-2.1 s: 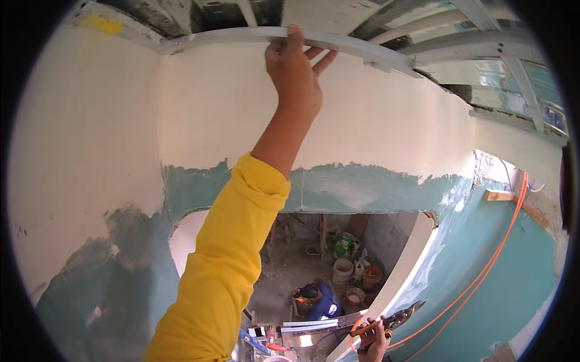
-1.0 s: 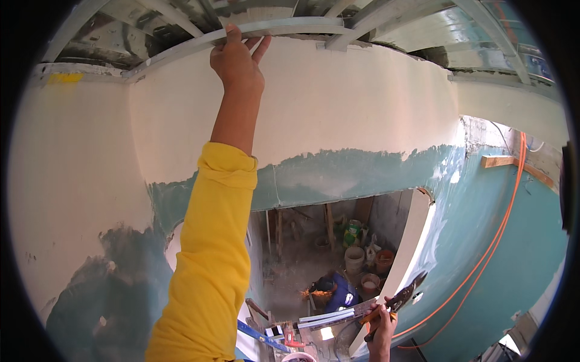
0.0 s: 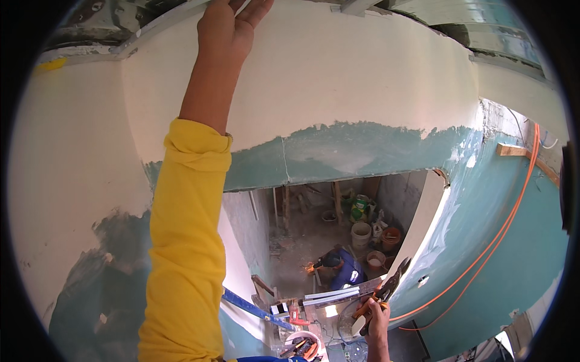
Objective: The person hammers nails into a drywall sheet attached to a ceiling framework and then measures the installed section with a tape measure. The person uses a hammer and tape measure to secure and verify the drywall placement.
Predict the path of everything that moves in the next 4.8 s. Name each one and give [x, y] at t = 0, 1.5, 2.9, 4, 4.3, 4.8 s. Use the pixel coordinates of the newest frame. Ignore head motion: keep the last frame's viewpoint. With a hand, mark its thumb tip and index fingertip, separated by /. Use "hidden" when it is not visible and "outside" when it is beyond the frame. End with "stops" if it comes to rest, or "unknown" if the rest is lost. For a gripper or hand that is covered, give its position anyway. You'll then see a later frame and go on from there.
silver metal angle strip: [192, 8] [286, 305] [301, 329] hidden hidden hidden
tin snips: [384, 291] outside outside outside outside outside
left hand: outside [296, 323]/[290, 317] [287, 336]/[286, 331] [293, 349]/[293, 345] stops
right hand: [371, 301]/[372, 292] outside outside outside outside outside

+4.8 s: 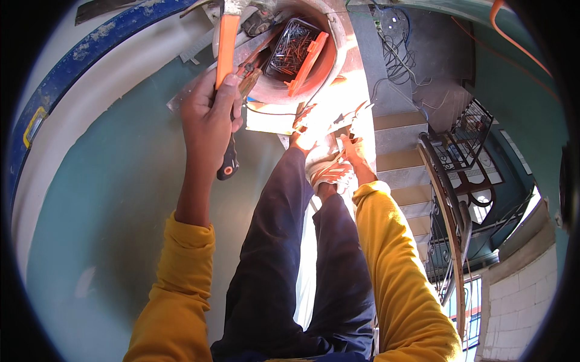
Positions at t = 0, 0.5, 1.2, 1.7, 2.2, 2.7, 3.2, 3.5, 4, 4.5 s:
orange-handled claw hammer: [226, 65] [292, 107] [377, 189] [382, 208] [384, 210] [389, 217] [400, 347] outside hidden hidden
small steel nail: hidden hidden hidden hidden hidden [268, 55] outside outside hidden hidden
left hand: [234, 77]/[239, 69] [295, 140]/[297, 121] [273, 57]/[270, 50] [289, 45]/[289, 49] [286, 50]/[286, 50] [254, 53]/[261, 47] outside outside unknown
right hand: [339, 135]/[346, 136] [339, 153]/[347, 147] [405, 166]/[399, 166] [399, 190]/[396, 189] [399, 190]/[398, 189] [402, 202]/[396, 201] outside outside unknown

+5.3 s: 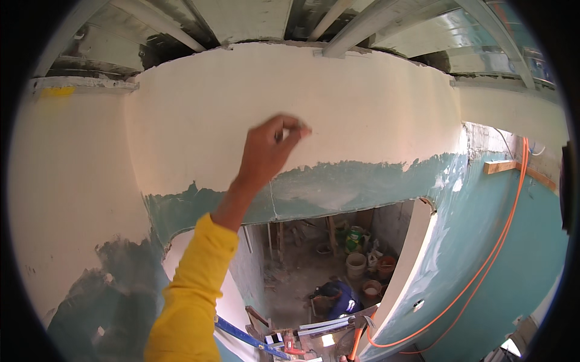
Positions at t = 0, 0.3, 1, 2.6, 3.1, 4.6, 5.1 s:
orange-handled claw hammer: [358, 338] [378, 301] [384, 187] [398, 93] [372, 85] [409, 87] [419, 81]
small steel nail: [308, 130] [313, 47] [320, 46] stops
left hand: [305, 131]/[301, 130] [313, 47]/[309, 44] [319, 48]/[316, 44] [318, 51]/[321, 49] stops
right hand: [342, 360]/[344, 361] [366, 321]/[370, 313] [375, 213]/[377, 199] [359, 113]/[370, 99] [356, 110]/[367, 97] [368, 107]/[373, 107] [367, 104]/[374, 107]

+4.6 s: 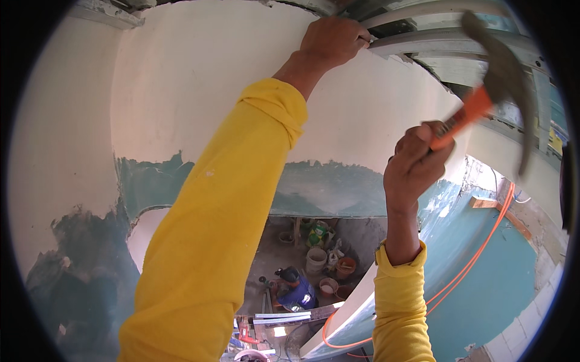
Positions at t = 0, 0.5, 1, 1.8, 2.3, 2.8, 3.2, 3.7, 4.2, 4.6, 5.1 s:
orange-handled claw hammer: [460, 119] [473, 119] [397, 92] [479, 137] [410, 88] [398, 89] [396, 94] [397, 93] [392, 102] [392, 97] [407, 97]
left hand: [363, 42]/[364, 41] [364, 43]/[365, 42] [366, 43]/[369, 41] [350, 25]/[358, 22] [343, 26]/[350, 18] [342, 29]/[351, 18] [346, 34]/[354, 23] [341, 28]/[352, 17] [341, 32]/[354, 22] [343, 30]/[354, 24] [344, 34]/[356, 27]
right hand: [415, 123]/[417, 124] [416, 120]/[418, 124] [394, 111]/[401, 119] [425, 127]/[421, 132] [400, 113]/[406, 120] [392, 112]/[400, 120] [401, 120]/[405, 125] [390, 113]/[397, 122] [385, 117]/[392, 126] [388, 117]/[395, 127] [399, 115]/[403, 124]

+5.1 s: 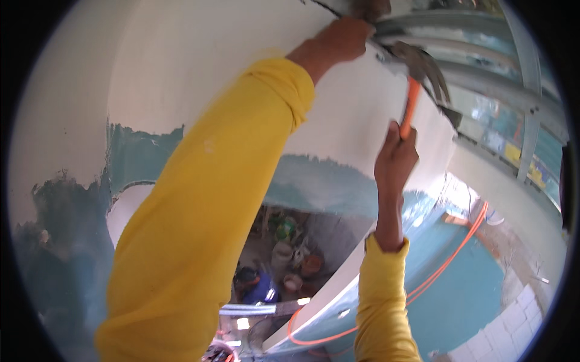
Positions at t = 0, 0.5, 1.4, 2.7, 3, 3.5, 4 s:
orange-handled claw hammer: [410, 109] [438, 116] [385, 122] [389, 101] [417, 108] [395, 94] [395, 130]
left hand: [361, 39]/[373, 35] [358, 33]/[369, 29] [358, 30]/[372, 24] [358, 32]/[360, 34] [364, 30]/[367, 30] [358, 34]/[362, 33] [357, 27]/[364, 24]
right hand: [400, 123]/[401, 132] [422, 128]/[413, 132] [380, 125]/[387, 132] [383, 117]/[387, 129] [400, 122]/[399, 131] [387, 113]/[389, 127] [379, 145]/[377, 160]

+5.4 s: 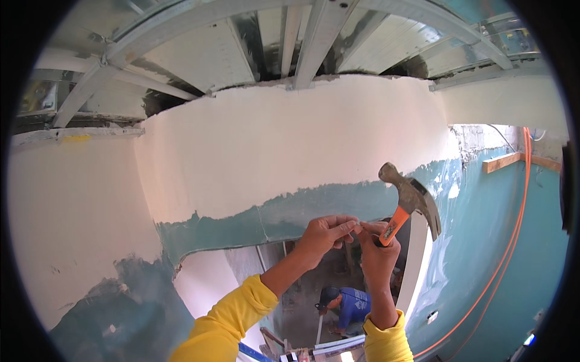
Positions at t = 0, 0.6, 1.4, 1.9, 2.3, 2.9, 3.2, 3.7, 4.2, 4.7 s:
orange-handled claw hammer: [395, 224] [409, 212] [388, 178] [365, 133] [366, 111] [348, 109] [383, 107] [370, 126] [350, 119] [352, 109]
small steel nail: [359, 224] [346, 147] [319, 78] [320, 77] [319, 76] [319, 76] [318, 76] hidden hidden hidden
left hand: [351, 224]/[355, 220] [340, 147]/[345, 148] [313, 82]/[318, 78] [313, 82]/[318, 78] [313, 83]/[316, 78] [313, 83]/[316, 77] [312, 84]/[315, 78] [305, 90]/[294, 86] [317, 82]/[291, 68] [316, 82]/[291, 70]
right hand: [360, 230]/[363, 228] [375, 221]/[381, 219] [377, 202]/[380, 192] [360, 155]/[362, 143] [358, 126]/[365, 113] [349, 128]/[357, 114] [359, 128]/[367, 115] [363, 141]/[366, 131] [346, 131]/[349, 123] [344, 126]/[350, 116]

